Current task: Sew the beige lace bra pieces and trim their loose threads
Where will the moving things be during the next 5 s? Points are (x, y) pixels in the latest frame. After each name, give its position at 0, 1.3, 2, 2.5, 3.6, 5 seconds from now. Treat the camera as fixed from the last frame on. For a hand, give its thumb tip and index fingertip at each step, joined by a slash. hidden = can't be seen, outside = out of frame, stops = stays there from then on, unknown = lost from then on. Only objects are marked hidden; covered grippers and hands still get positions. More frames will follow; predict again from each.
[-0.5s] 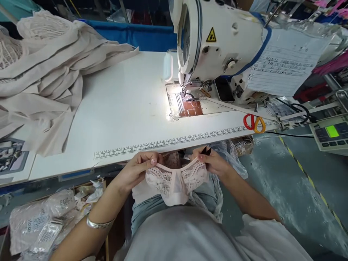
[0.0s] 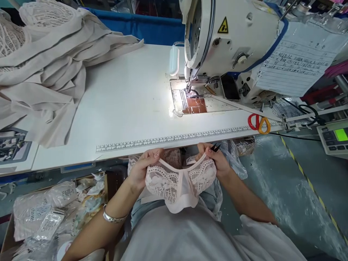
beige lace bra: (181, 183) (206, 178) (186, 172) (186, 174) (184, 169) (188, 168)
black thread snips: (215, 148) (254, 171) (207, 172) (221, 170) (239, 152) (211, 165)
left hand: (161, 156)/(152, 162) (187, 153)/(190, 149) (186, 160)/(189, 162) (175, 156)/(173, 157) (170, 163)/(167, 161) (191, 162)/(186, 173)
right hand: (207, 148)/(209, 158) (238, 182)/(234, 185) (199, 163)/(194, 165) (206, 171)/(208, 177) (221, 158)/(223, 160) (199, 166)/(200, 163)

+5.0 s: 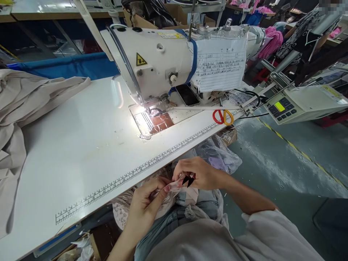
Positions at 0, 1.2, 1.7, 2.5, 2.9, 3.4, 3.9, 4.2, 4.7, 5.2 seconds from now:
beige lace bra: (166, 194) (165, 194) (166, 195) (168, 195) (170, 194) (171, 195) (170, 194) (171, 194) (172, 191) (172, 191)
black thread snips: (188, 180) (193, 169) (188, 172) (192, 166) (190, 165) (194, 160) (194, 158) (190, 164) (191, 161) (185, 166)
left hand: (168, 186)/(166, 200) (166, 182)/(163, 196) (166, 182)/(163, 196) (171, 184)/(165, 198) (171, 184)/(166, 198) (170, 182)/(165, 198) (171, 182)/(165, 197) (179, 181)/(180, 177) (180, 175)/(180, 178) (178, 172)/(180, 176)
right hand: (176, 186)/(177, 183) (179, 180)/(179, 170) (183, 166)/(184, 165) (181, 173)/(186, 172) (178, 168)/(178, 169) (180, 172)/(184, 172) (179, 170)/(183, 170) (177, 174)/(179, 175) (179, 167)/(182, 172) (183, 164)/(183, 171)

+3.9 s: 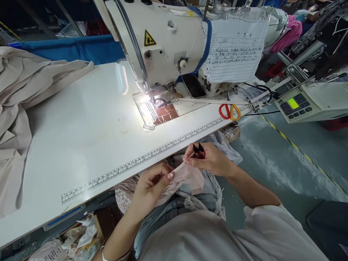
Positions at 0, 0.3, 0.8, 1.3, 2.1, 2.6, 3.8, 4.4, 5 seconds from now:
beige lace bra: (174, 184) (174, 184) (175, 181) (175, 181) (175, 180) (171, 181) (158, 184) (114, 189) (114, 189)
beige lace bra: hidden hidden hidden hidden hidden hidden hidden outside (57, 154)
black thread snips: (198, 151) (194, 157) (196, 154) (188, 159) (195, 151) (191, 160) (186, 169) (185, 148) (163, 155)
left hand: (174, 173)/(168, 187) (182, 172)/(183, 169) (183, 167)/(182, 170) (182, 164)/(183, 168) (180, 163)/(180, 167) (179, 163)/(178, 165) (147, 189)/(153, 184) outside unknown
right hand: (184, 162)/(187, 162) (181, 165)/(182, 167) (183, 158)/(186, 164) (187, 157)/(186, 163) (193, 146)/(189, 152) (184, 166)/(184, 165) (177, 157)/(172, 158) (180, 143)/(168, 145) (146, 165)/(148, 187)

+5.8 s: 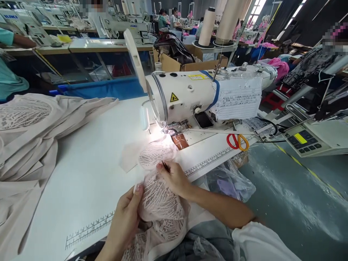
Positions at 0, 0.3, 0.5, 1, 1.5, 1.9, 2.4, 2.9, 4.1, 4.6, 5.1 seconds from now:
beige lace bra: (158, 180) (156, 188) (157, 190) (156, 185) (146, 200) (148, 189) (165, 183) (182, 159) (178, 162) stops
black thread snips: (166, 167) (162, 175) (161, 177) (157, 175) (145, 199) (162, 187) (176, 175) (178, 140) (175, 144) (174, 147) (173, 149)
left hand: (146, 183)/(150, 192) (158, 184)/(144, 200) (159, 186)/(146, 203) (155, 190)/(149, 211) (131, 171)/(131, 190) (135, 172)/(137, 185) (107, 143)/(95, 136) (177, 156)/(181, 149) (174, 155)/(170, 146) stops
right hand: (153, 166)/(164, 174) (147, 182)/(166, 182) (148, 190)/(165, 184) (149, 174)/(158, 179) (139, 206)/(151, 208) (154, 189)/(168, 192) (169, 178)/(178, 185) (183, 141)/(177, 142) (174, 142)/(173, 143) stops

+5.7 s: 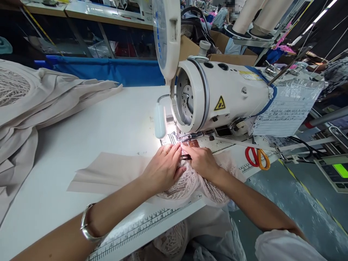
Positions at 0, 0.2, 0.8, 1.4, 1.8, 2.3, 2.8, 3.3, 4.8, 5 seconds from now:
beige lace bra: (191, 176) (191, 176) (192, 176) (187, 171) (186, 176) (187, 164) (185, 162) (185, 157) (183, 151) (182, 151)
black thread snips: (185, 157) (186, 155) (188, 151) (183, 149) (197, 171) (194, 159) (193, 155) (192, 152) stops
left hand: (184, 166)/(182, 149) (184, 164)/(181, 148) (181, 166)/(185, 157) (168, 155)/(176, 161) (180, 166)/(180, 165) (182, 167)/(184, 163) (181, 165)/(180, 156) (182, 167)/(180, 153) (181, 161)/(179, 148) (180, 159)/(177, 146)
right hand: (188, 154)/(181, 146) (187, 153)/(180, 144) (192, 152)/(186, 147) (186, 146)/(183, 149) (192, 167)/(197, 168) (200, 158)/(183, 147) (197, 154)/(182, 149) (196, 150)/(181, 149) (199, 147)/(184, 148) (198, 147)/(184, 147)

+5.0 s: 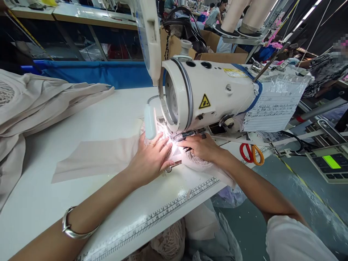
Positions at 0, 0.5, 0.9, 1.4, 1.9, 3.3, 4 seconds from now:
beige lace bra: (177, 151) (175, 151) (174, 152) (176, 152) (178, 155) (165, 162) (160, 160)
black thread snips: (188, 149) (189, 149) (190, 150) (189, 142) (190, 152) (191, 156) (190, 157)
left hand: (174, 159)/(171, 146) (160, 152)/(171, 150) (160, 148)/(168, 148) (181, 165)/(175, 150) (176, 162)/(177, 148) (175, 159)/(179, 153) (165, 153)/(173, 152)
right hand: (192, 146)/(179, 147) (193, 148)/(179, 145) (192, 148)/(183, 144) (187, 143)/(188, 144) (195, 148)/(178, 145) (187, 148)/(182, 155) (185, 149)/(178, 152)

